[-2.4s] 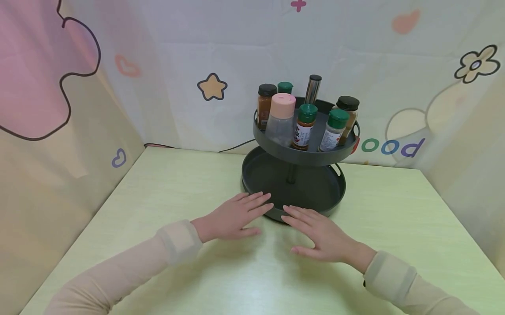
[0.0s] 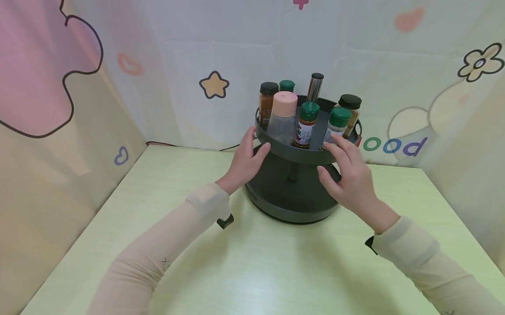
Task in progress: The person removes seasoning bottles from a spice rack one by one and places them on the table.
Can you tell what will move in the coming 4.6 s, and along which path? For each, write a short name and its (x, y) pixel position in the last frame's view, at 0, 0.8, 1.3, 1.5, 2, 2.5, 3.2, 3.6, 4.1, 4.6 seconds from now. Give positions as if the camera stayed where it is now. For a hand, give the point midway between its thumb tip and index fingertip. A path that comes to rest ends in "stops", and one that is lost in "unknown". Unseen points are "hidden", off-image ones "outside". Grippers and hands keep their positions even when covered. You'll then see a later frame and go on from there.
left hand: (262, 136) (263, 127) (261, 123) (261, 122) (258, 117) stops
right hand: (319, 155) (336, 128) (335, 119) (335, 119) (335, 119) (333, 120) (334, 117) (335, 112) (334, 111) (331, 117)

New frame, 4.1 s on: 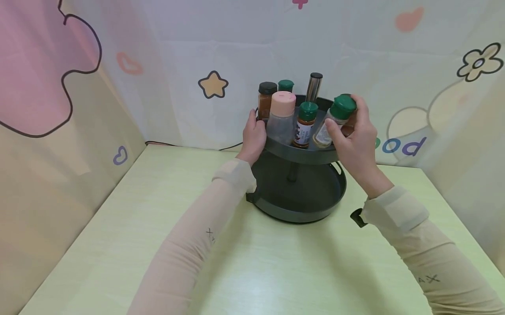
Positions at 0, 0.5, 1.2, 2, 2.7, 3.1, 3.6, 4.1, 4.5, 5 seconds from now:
green-capped bottle of pale seasoning: (335, 121) (330, 127) (320, 146) (308, 172) (298, 192) (294, 199) (290, 205) (286, 213) (283, 216) (280, 221)
right hand: (332, 111) (329, 117) (320, 137) (308, 162) (298, 181) (294, 189) (289, 196) (285, 203) (282, 207) (279, 212)

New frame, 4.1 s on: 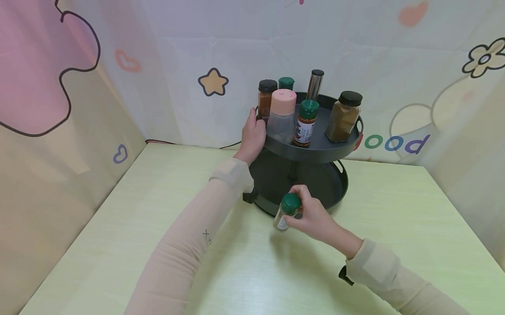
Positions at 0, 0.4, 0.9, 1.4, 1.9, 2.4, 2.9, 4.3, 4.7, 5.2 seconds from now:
green-capped bottle of pale seasoning: (286, 213) (284, 216) (280, 220) (279, 223) stops
right hand: (286, 203) (283, 207) (279, 211) (278, 214) (278, 214) (278, 207) (279, 201) (284, 186) (290, 176) (299, 164)

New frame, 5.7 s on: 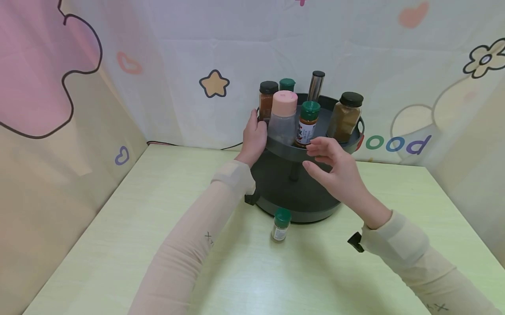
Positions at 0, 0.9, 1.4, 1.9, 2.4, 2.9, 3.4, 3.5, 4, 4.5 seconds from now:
right hand: (306, 154) (315, 134) (314, 126) (311, 123) (309, 120) (306, 119) (303, 122) (303, 122) (305, 119) (307, 113)

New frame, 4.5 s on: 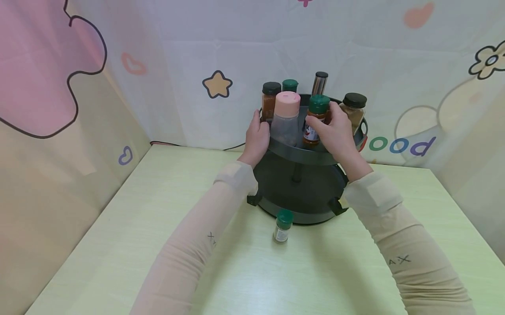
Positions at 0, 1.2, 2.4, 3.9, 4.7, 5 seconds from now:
green-capped bottle of red spice: (316, 121) (322, 117) (321, 127) (322, 159) (321, 175) (321, 180)
right hand: (310, 114) (316, 109) (316, 118) (317, 152) (316, 168) (316, 172)

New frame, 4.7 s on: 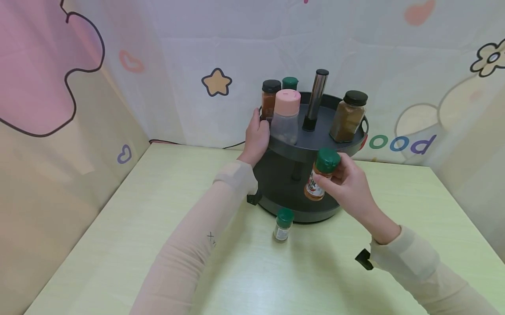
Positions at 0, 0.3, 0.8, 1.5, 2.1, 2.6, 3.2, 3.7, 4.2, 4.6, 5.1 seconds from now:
green-capped bottle of red spice: (322, 174) (322, 179) (317, 189) (312, 198) (309, 207) (307, 215) (306, 220) (305, 224) stops
right hand: (316, 167) (317, 171) (312, 179) (307, 190) (304, 200) (303, 208) (302, 212) (301, 216) stops

